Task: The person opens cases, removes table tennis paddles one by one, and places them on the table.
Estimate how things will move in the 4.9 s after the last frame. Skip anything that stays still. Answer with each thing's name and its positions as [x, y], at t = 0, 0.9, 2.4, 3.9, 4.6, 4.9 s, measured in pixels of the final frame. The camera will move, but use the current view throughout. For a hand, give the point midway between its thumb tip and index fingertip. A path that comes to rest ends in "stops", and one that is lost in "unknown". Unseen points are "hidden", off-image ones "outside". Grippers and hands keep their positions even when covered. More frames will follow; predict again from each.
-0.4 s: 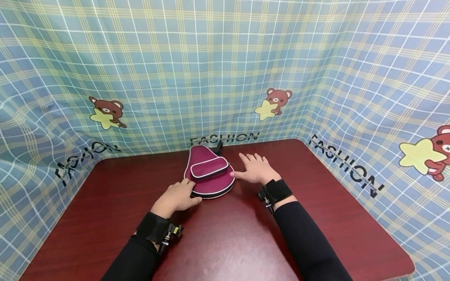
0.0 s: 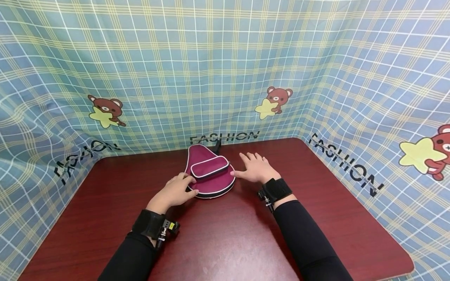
magenta table tennis paddle case: [209, 169] [209, 170] [211, 175] [211, 180] [210, 185] [210, 185]
left hand: [197, 188] [199, 194] [199, 198] [200, 187] [203, 192] [205, 189]

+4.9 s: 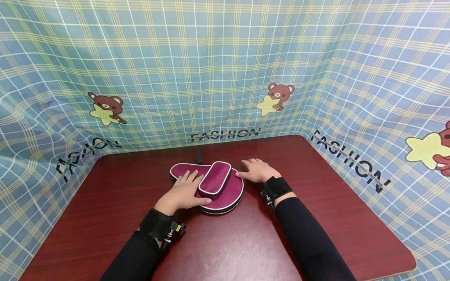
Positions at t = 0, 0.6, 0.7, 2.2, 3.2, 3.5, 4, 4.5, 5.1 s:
left hand: [206, 187] [207, 192] [207, 192] [209, 196] [207, 192] [205, 189] [206, 188] [207, 187] [196, 185]
right hand: [240, 167] [239, 170] [236, 172] [243, 180] [246, 180] stops

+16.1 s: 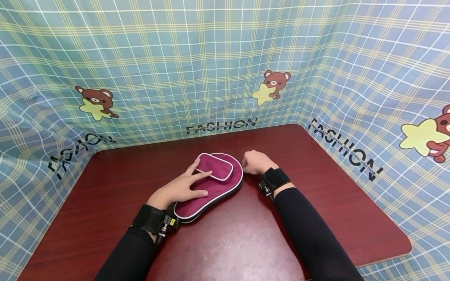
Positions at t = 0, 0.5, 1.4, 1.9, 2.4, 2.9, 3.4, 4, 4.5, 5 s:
left hand: [209, 183] [214, 185] [218, 182] [215, 180] [214, 184] [215, 184] [219, 185] [219, 183] [219, 183] [212, 174]

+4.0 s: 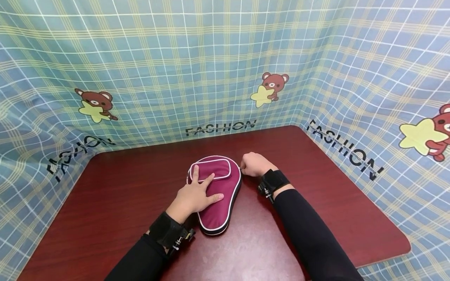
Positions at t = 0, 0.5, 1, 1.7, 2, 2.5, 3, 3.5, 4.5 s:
left hand: [218, 185] [218, 185] [211, 175] [205, 172] stops
right hand: [247, 171] [248, 172] [247, 173] [246, 173] [244, 172] [243, 173] [243, 175] [240, 177] [237, 179]

